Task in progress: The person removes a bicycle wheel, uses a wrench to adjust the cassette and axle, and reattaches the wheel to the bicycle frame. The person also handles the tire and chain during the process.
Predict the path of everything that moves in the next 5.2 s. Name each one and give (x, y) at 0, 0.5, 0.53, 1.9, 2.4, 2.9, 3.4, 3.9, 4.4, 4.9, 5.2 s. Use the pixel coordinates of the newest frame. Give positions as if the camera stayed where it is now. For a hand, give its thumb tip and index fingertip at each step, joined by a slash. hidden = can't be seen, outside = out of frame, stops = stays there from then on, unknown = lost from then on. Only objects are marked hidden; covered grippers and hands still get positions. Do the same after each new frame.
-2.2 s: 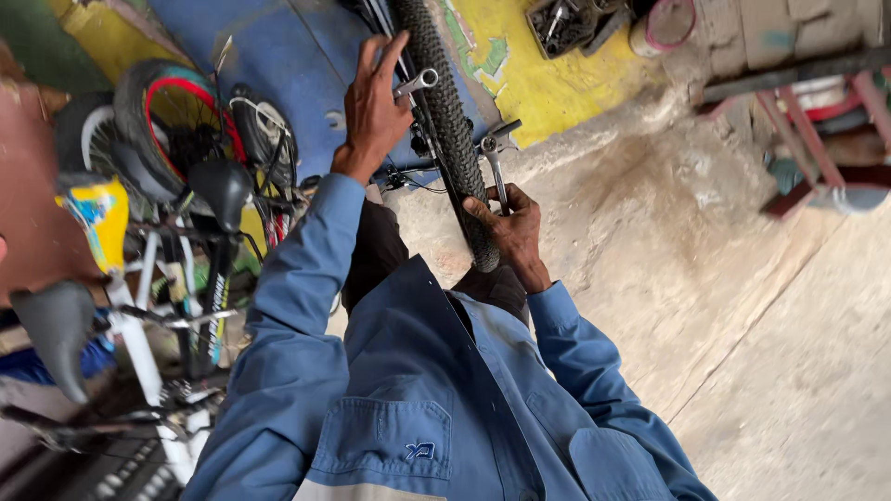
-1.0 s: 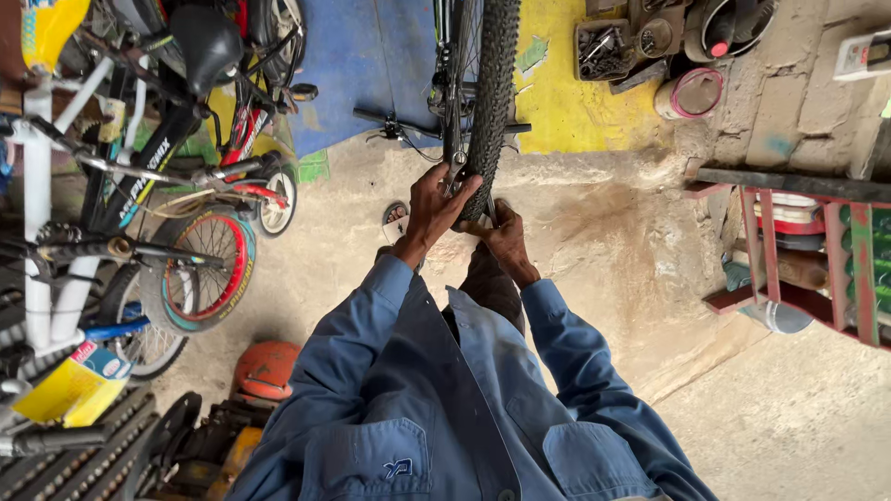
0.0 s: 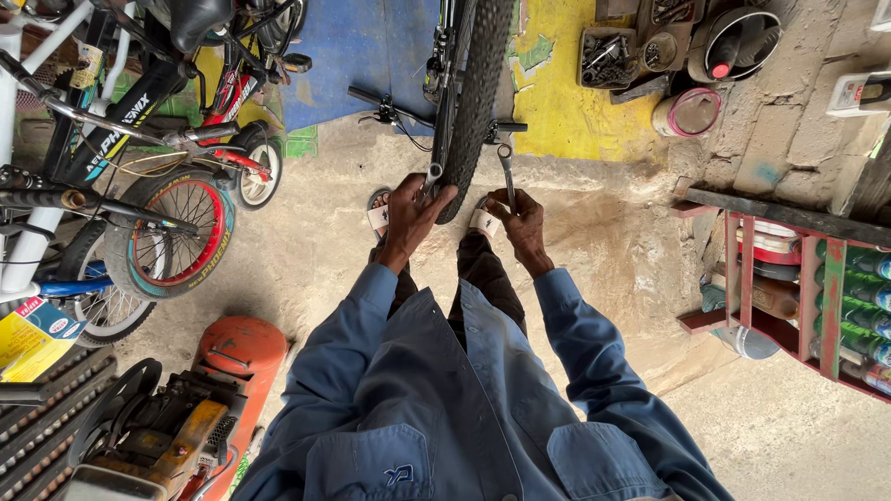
knobby-tired bicycle front wheel: (472, 90) (470, 81) (471, 81) (462, 87) (452, 93) (448, 91) (451, 91) (463, 80) (467, 84) (478, 80) (478, 80)
short silver ring wrench: (430, 182) (445, 92) (445, 92) (443, 122) hidden hidden hidden hidden hidden (407, 133) (402, 99)
long offset ring wrench: (508, 178) (530, 193) (530, 194) (521, 181) (534, 192) (534, 158) (523, 145) (498, 115) (505, 118) hidden hidden
left hand: (455, 190)/(442, 189) (471, 91)/(458, 108) (470, 90)/(458, 109) (468, 126)/(459, 127) (489, 151)/(468, 131) (486, 146)/(470, 125) (489, 155)/(469, 136) (489, 162)/(466, 138) (488, 162)/(465, 137) (413, 131)/(425, 132) (406, 98)/(409, 96)
right hand: (488, 203)/(493, 195) (509, 213)/(512, 210) (509, 213)/(513, 210) (509, 197)/(507, 196) (523, 208)/(522, 205) (541, 167)/(525, 168) (528, 155)/(514, 157) (501, 117)/(488, 117) (503, 107)/(491, 116) (510, 108)/(503, 123) (510, 125)/(500, 124)

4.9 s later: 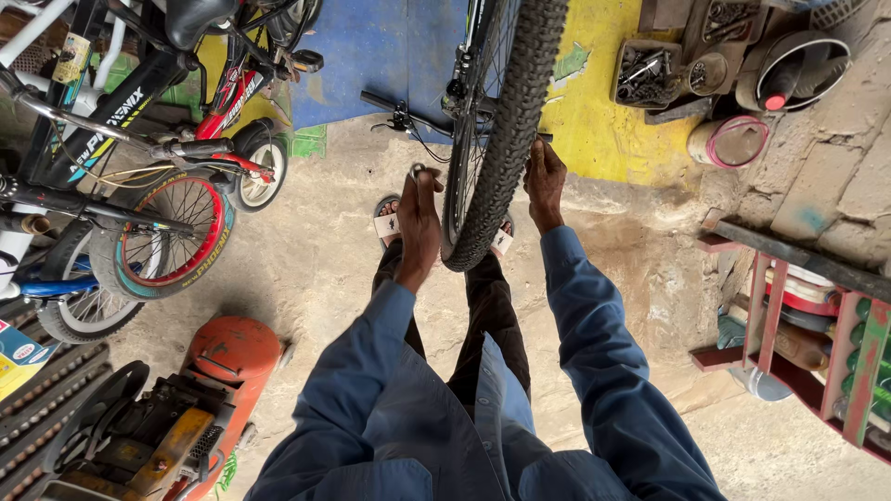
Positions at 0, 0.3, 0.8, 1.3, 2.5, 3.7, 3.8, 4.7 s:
short silver ring wrench: (418, 174) (416, 125) (439, 107) (445, 105) hidden hidden hidden (446, 88)
long offset ring wrench: hidden hidden hidden (521, 143) (532, 136) (523, 125) (522, 128) (516, 152)
left hand: (424, 176)/(438, 172) (420, 125)/(424, 120) (447, 113)/(443, 95) (449, 110)/(447, 90) (435, 70)/(442, 58) (438, 90)/(445, 80) (437, 90)/(444, 80) (447, 83)/(447, 67)
right hand: (538, 142)/(528, 156) (535, 157)/(524, 155) (528, 146)/(516, 143) (513, 136)/(509, 121) (526, 136)/(524, 124) (530, 119)/(519, 131) (535, 118)/(522, 123) (520, 130)/(520, 107)

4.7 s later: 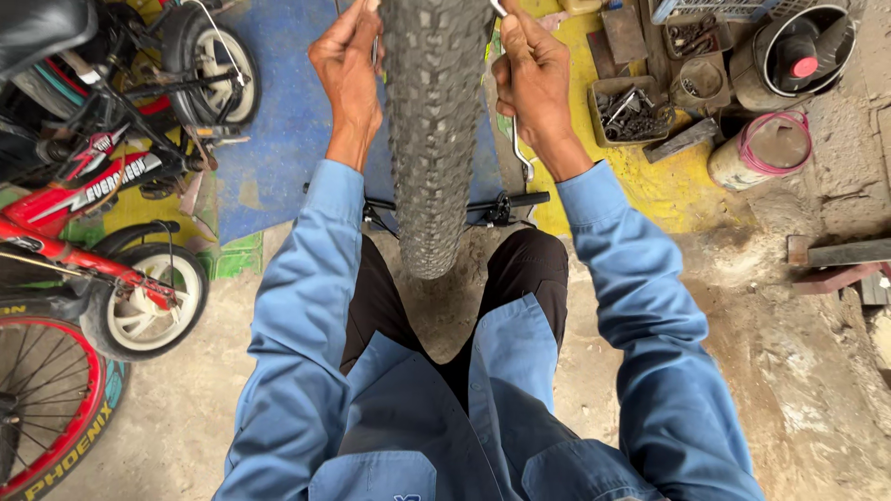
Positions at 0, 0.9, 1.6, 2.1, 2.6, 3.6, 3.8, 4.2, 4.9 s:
short silver ring wrench: (376, 35) (366, 44) (388, 73) (401, 83) (413, 93) (357, 63) (392, 133) (382, 86) hidden
long offset ring wrench: (510, 90) (518, 13) (511, 9) (512, 15) hidden hidden (492, 14) hidden hidden
left hand: (373, 18)/outside (381, 22)/(385, 23) (408, 19)/(410, 35) (378, 76)/(379, 90) (425, 9)/(424, 24) (359, 42)/(362, 42) (388, 48)/(392, 57) (399, 28)/(401, 47) (407, 43)/(407, 55)
right hand: (507, 25)/(496, 3) (526, 15)/outside (524, 26)/outside (538, 32)/outside (528, 22)/outside (490, 12)/(472, 2) (491, 13)/outside (493, 7)/(486, 31) (534, 16)/(513, 33)

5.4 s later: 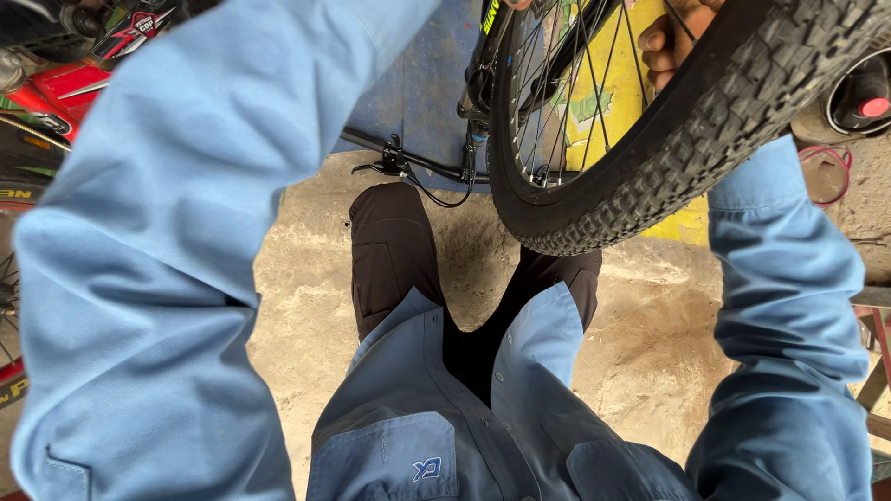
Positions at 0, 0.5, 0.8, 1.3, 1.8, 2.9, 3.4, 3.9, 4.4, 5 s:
short silver ring wrench: hidden hidden hidden (468, 88) outside (502, 2) outside outside outside outside
long offset ring wrench: hidden hidden hidden hidden outside (648, 94) (649, 94) (619, 91) hidden hidden
left hand: (535, 7)/(533, 14) (529, 16)/(529, 16) (502, 26)/(508, 17) outside/(497, 7) outside outside outside outside outside outside
right hand: outside/(674, 11) outside/(685, 28) outside/(695, 26) (700, 1)/(680, 20) outside (646, 4)/outside (659, 1)/outside (652, 1)/outside (628, 12)/outside (627, 34)/(606, 35)

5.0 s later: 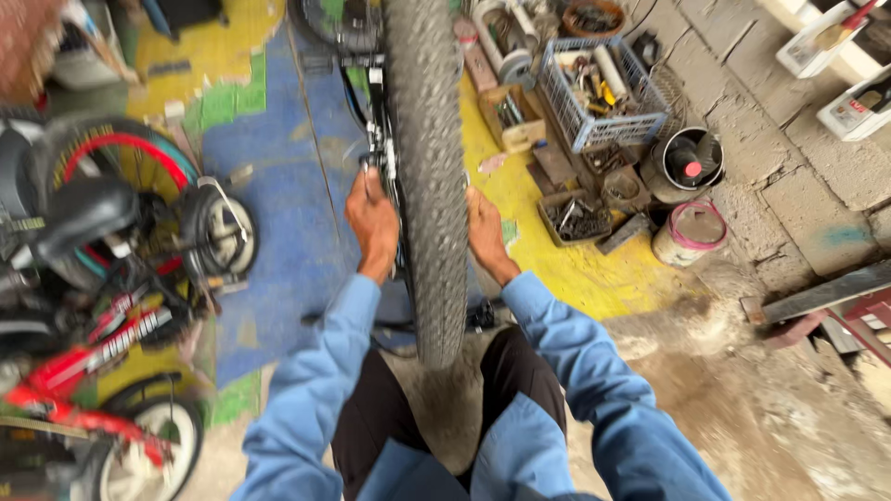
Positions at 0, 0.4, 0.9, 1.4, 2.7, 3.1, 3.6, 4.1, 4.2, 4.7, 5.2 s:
knobby-tired bicycle front wheel: (429, 160) (429, 160) (429, 160) (429, 160) (433, 154) (430, 150) (450, 146) (443, 152) (444, 153) (448, 200) (442, 203)
short silver ring wrench: (368, 170) (357, 161) (359, 217) (372, 168) (339, 173) (347, 153) (354, 148) (351, 151) (352, 150) (353, 157) (353, 165)
long offset ring wrench: hidden hidden hidden hidden hidden (518, 288) (577, 207) (550, 241) (542, 251) (510, 293) (464, 363)
left hand: (372, 164)/(377, 168) (360, 159)/(361, 151) (374, 169)/(379, 181) (371, 164)/(369, 152) (354, 153)/(356, 164) (373, 145)/(372, 150) (376, 147)/(372, 155) (372, 144)/(368, 149) (372, 144)/(367, 147) (371, 151)/(360, 155) (369, 149)/(355, 151)
right hand: (472, 187)/(463, 190) (469, 187)/(456, 182) (464, 195)/(455, 186) (473, 195)/(466, 178) (480, 28)/(515, 62) (448, 329)/(464, 311) (527, 227)/(520, 200) (510, 84)/(523, 102) (501, 96)/(526, 122) (424, 328)/(443, 278) (407, 342)/(427, 297)

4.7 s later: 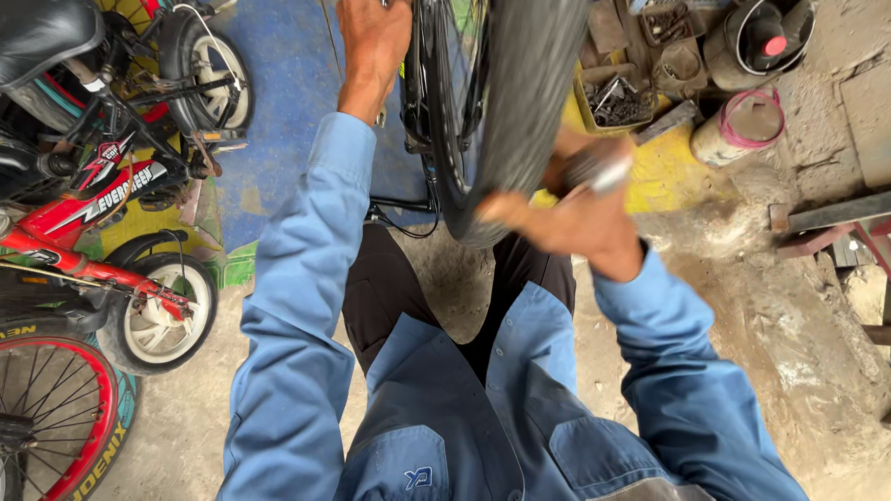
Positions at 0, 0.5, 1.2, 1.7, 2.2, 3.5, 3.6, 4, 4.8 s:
knobby-tired bicycle front wheel: (501, 63) (490, 67) (475, 18) (475, 18) (475, 18) (406, 74) (401, 87) (425, 149) (445, 217)
short silver ring wrench: outside (383, 3) outside outside hidden outside outside outside outside
long offset ring wrench: (599, 178) (526, 256) (638, 83) outside hidden outside outside outside outside
right hand: (487, 213)/(510, 155) (461, 229)/(487, 178) (590, 84)/(554, 77) outside unknown

